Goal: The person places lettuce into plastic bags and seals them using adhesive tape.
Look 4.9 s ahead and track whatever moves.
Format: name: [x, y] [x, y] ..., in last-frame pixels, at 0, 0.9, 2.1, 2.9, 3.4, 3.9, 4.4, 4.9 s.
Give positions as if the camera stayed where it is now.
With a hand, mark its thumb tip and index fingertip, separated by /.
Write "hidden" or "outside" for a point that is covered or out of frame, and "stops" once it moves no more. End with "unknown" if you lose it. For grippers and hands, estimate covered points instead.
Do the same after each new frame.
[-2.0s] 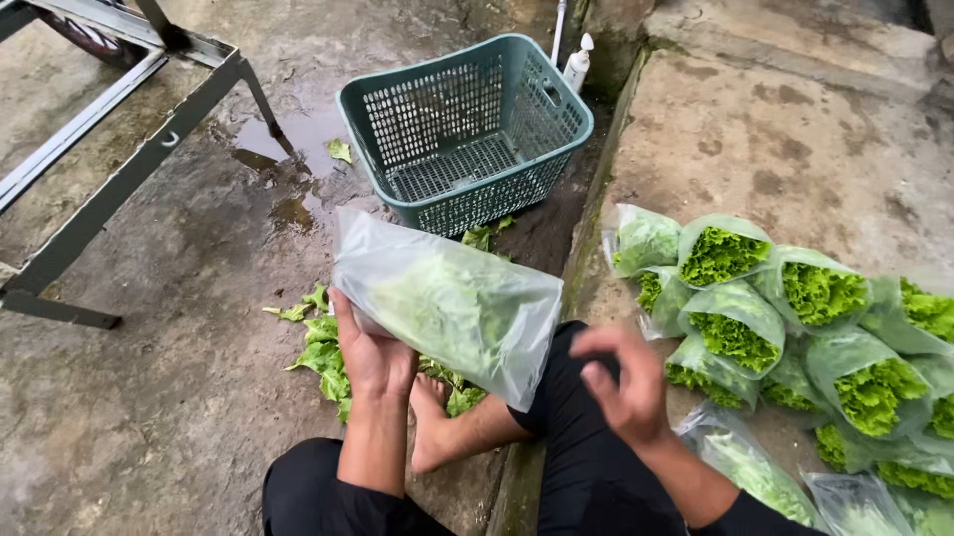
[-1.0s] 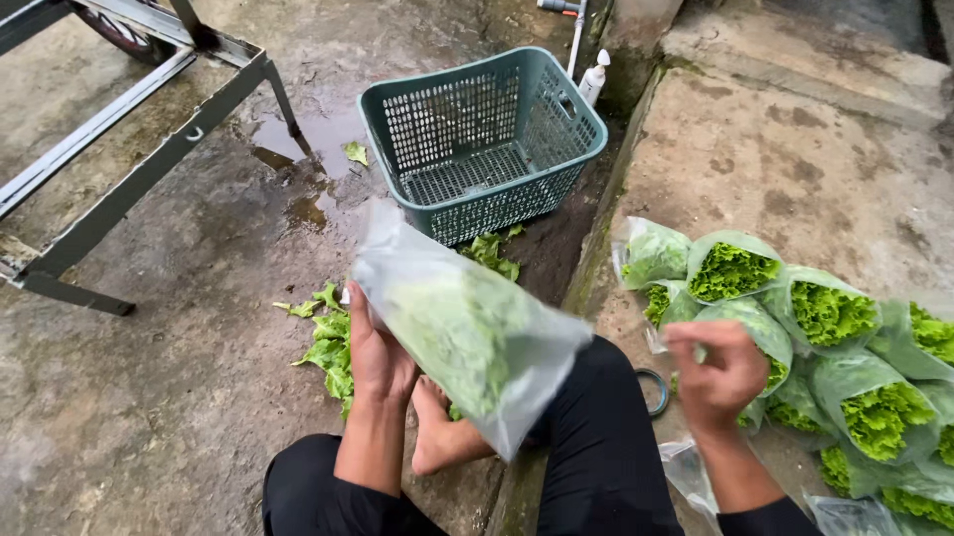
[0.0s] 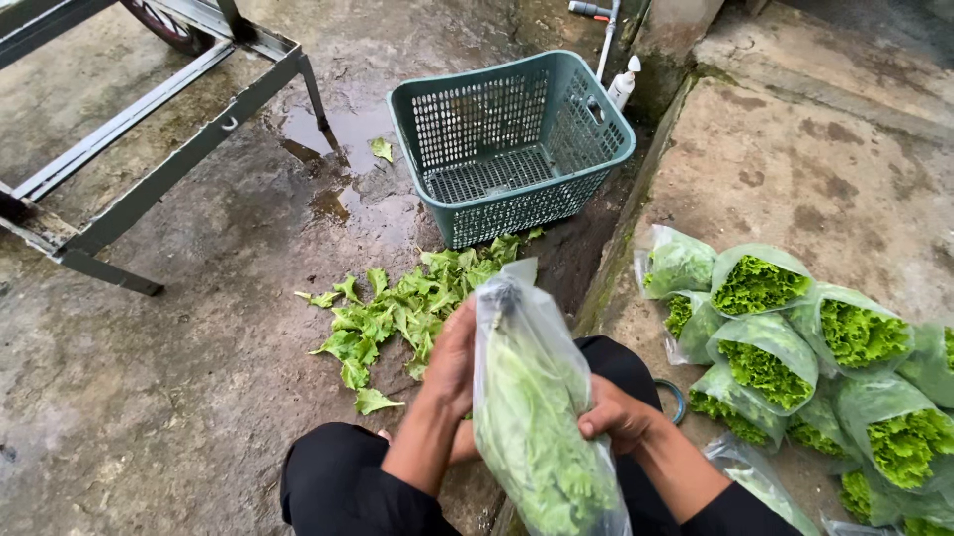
clear plastic bag of lettuce: [540, 409] [517, 367] [640, 468] [634, 439] [671, 460] [766, 480] [899, 494] outside
left hand: [487, 310]/[504, 308] [523, 319]/[510, 289] [552, 354]/[559, 350] [541, 398]/[538, 382] [619, 404]/[600, 412] [717, 353]/[692, 369] [822, 312]/[813, 334] [658, 417]/[660, 418]
right hand: [582, 441]/[535, 410] [530, 323]/[520, 297] [586, 374]/[533, 365] [561, 436]/[575, 434] [599, 485]/[614, 407] [694, 405]/[677, 445] [869, 401]/[827, 450] [947, 472]/[910, 516]

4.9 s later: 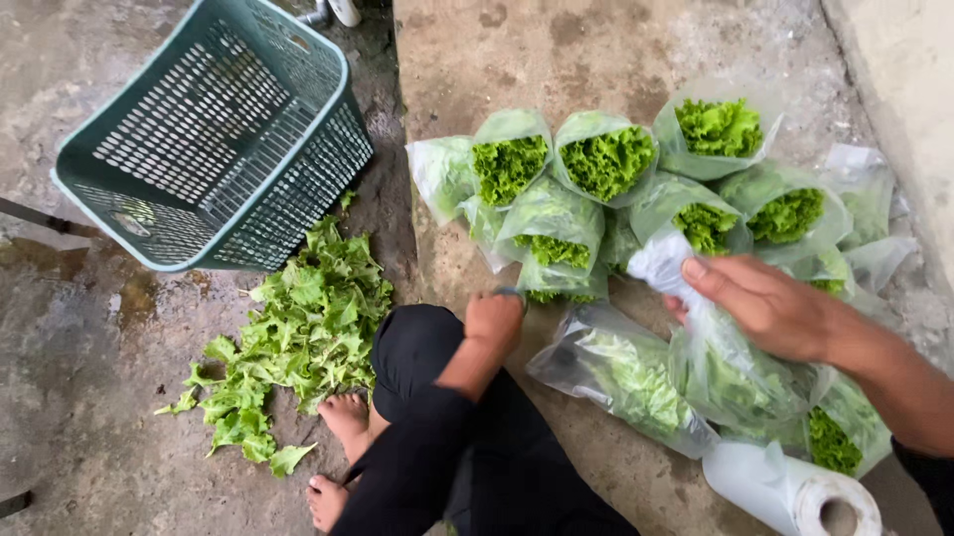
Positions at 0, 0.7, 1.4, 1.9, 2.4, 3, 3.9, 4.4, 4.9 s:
clear plastic bag of lettuce: [727, 354] [323, 404] [260, 385] [232, 409] [261, 382] [257, 384] [256, 386] [258, 381] [262, 380]
green adhesive tape roll: [507, 296] [91, 472] [51, 466] [96, 413] [72, 408] [127, 388] [133, 397] [159, 383] [104, 393]
left hand: [512, 322]/[518, 319] [127, 467]/[64, 432] [118, 457]/[69, 436] [117, 413]/[98, 399] [144, 413]/[101, 405] [175, 407]/[174, 387] [193, 422]/[200, 394] [208, 406]/[214, 387] [168, 412]/[131, 396]
right hand: [687, 278]/[682, 329] [291, 341]/[296, 369] [256, 365]/[250, 347] [195, 373]/[235, 392] [242, 358]/[242, 343] [245, 366]/[243, 347] [239, 367]/[253, 347] [241, 362]/[254, 344] [240, 359]/[249, 337]

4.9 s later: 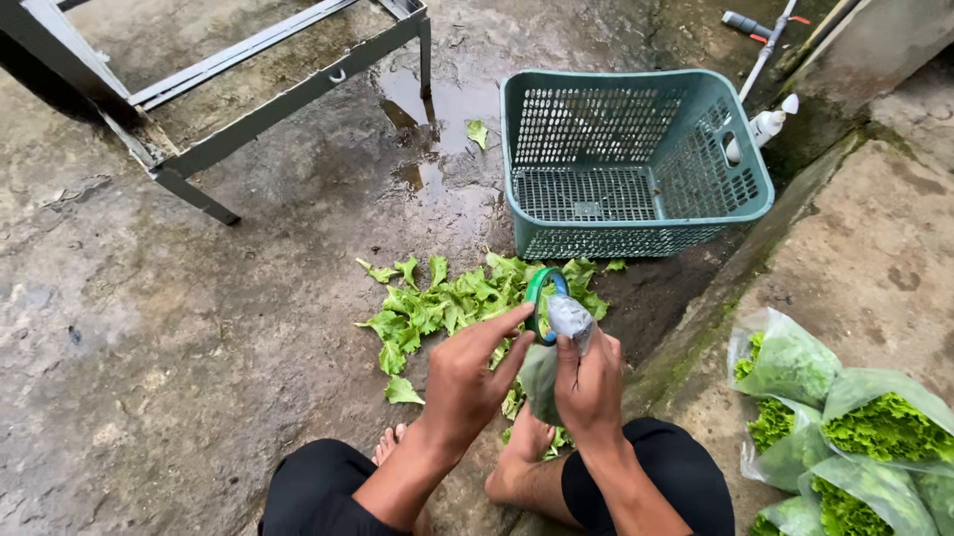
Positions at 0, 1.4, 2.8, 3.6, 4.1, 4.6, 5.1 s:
clear plastic bag of lettuce: [549, 369] [541, 401] [539, 446] [531, 407] [544, 434] [546, 438] [550, 447]
green adhesive tape roll: [546, 305] [518, 331] [466, 331] [531, 322] [526, 340] [515, 348] [517, 339]
left hand: [533, 347]/[532, 314] [509, 361]/[508, 354] [440, 313]/[442, 312] [485, 332]/[485, 319] [504, 370]/[518, 352] [491, 375]/[505, 357] [503, 374]/[510, 372]
right hand: [565, 345]/[562, 326] [541, 338]/[537, 358] [551, 346]/[511, 381] [591, 319]/[534, 316] [582, 327]/[528, 334] [571, 339]/[522, 350] [572, 331]/[519, 344]

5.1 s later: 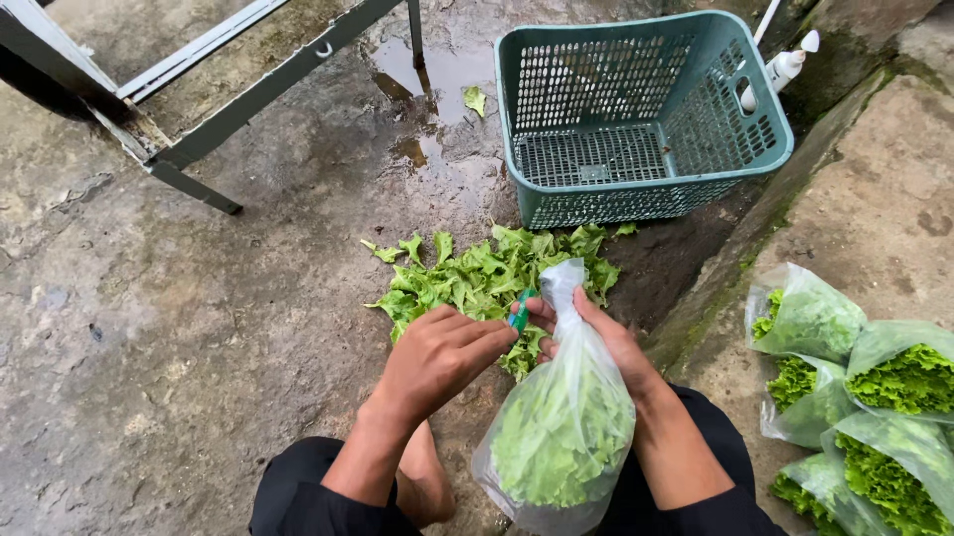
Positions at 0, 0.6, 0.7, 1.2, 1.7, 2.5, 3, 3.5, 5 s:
clear plastic bag of lettuce: [560, 417] [556, 426] [557, 426] [570, 415] [578, 418] [584, 417] [582, 411] [586, 425] [566, 413]
green adhesive tape roll: [522, 311] [509, 322] [493, 359] [472, 298] [492, 293] [515, 291] [517, 288] [520, 306] [494, 311]
left hand: [507, 347]/[515, 346] [508, 347]/[514, 343] [502, 340]/[503, 337] [481, 322]/[480, 313] [490, 335]/[493, 330] [494, 339]/[502, 334] [494, 342]/[499, 338] [471, 352]/[518, 323] [505, 316]/[532, 293]
right hand: [578, 300]/[525, 316] [545, 312]/[530, 346] [544, 308]/[528, 343] [477, 343]/[484, 382] [486, 342]/[490, 385] [498, 340]/[506, 379] [501, 326]/[506, 371] [507, 361]/[524, 406] [487, 376]/[513, 382]

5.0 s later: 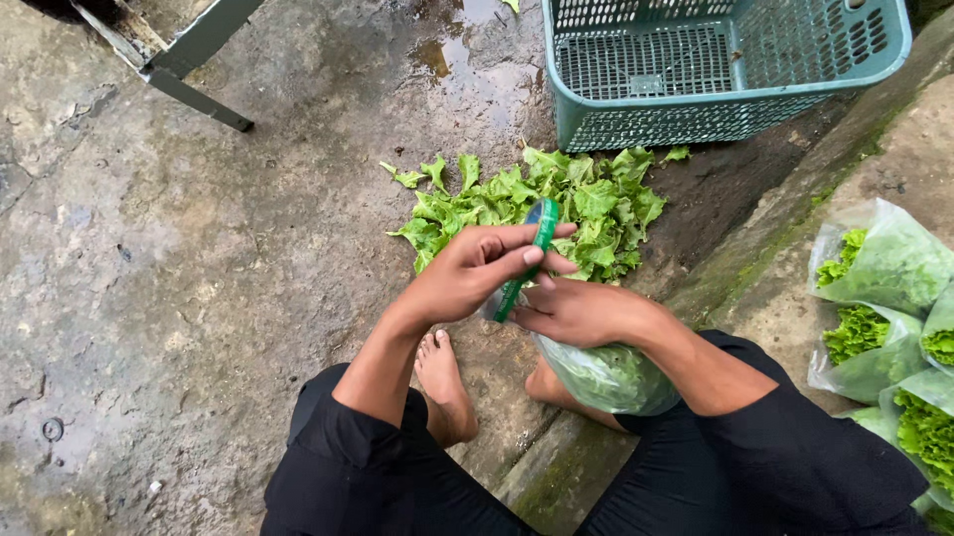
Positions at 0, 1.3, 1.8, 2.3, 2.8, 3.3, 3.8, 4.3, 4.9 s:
clear plastic bag of lettuce: [599, 365] [547, 334] [511, 281] [509, 305] [505, 323] [484, 333] [603, 373] [798, 441] outside
green adhesive tape roll: [528, 256] [560, 229] [547, 217] [559, 231] [556, 241] [804, 223] [805, 318] [806, 406] [806, 406]
left hand: [541, 262]/[573, 236] [530, 254]/[499, 249] [511, 228]/[507, 234] [536, 262]/[516, 252] [531, 278]/[521, 269] [480, 281]/[460, 264] [574, 258]/[583, 249] [858, 213]/[844, 187] [622, 231]/[618, 235]
right hand: [515, 322]/[543, 328] [532, 281]/[520, 307] [559, 261]/[585, 260] [537, 258]/[555, 270] [538, 274]/[553, 285] [782, 232]/[804, 262] [751, 447]/[801, 338] outside/[865, 433] outside

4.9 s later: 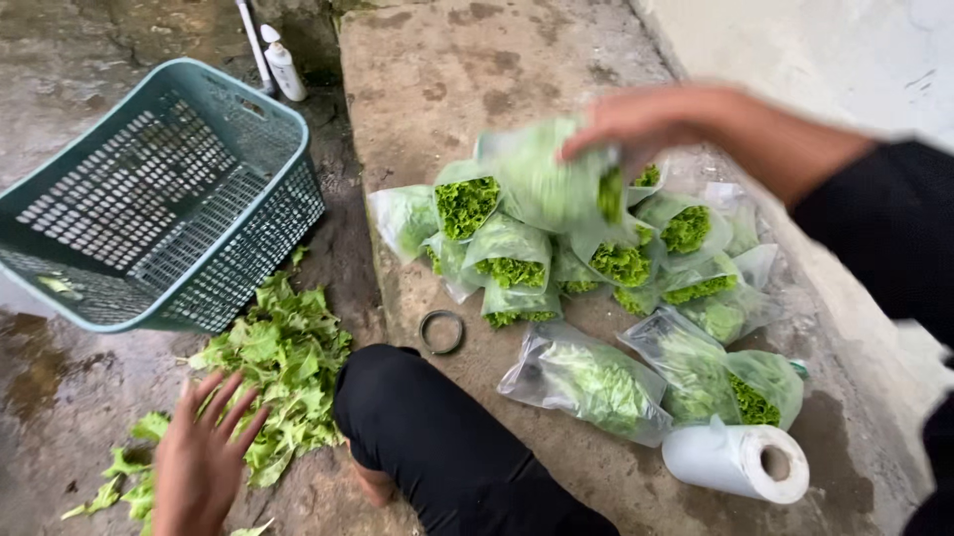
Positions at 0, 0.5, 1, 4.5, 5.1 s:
clear plastic bag of lettuce: [555, 176] [519, 125] [515, 128] [508, 134] [508, 134]
clear plastic bag of lettuce: [730, 308] [730, 308] [730, 308] [857, 287] [330, 358]
left hand: [186, 389]/[224, 377] [136, 506]/[144, 474] [138, 513]/[158, 494] unknown
right hand: [558, 164]/[567, 173] [496, 104]/[517, 115] [490, 89]/[513, 99] [894, 262]/[849, 279] [352, 404]/[335, 301]

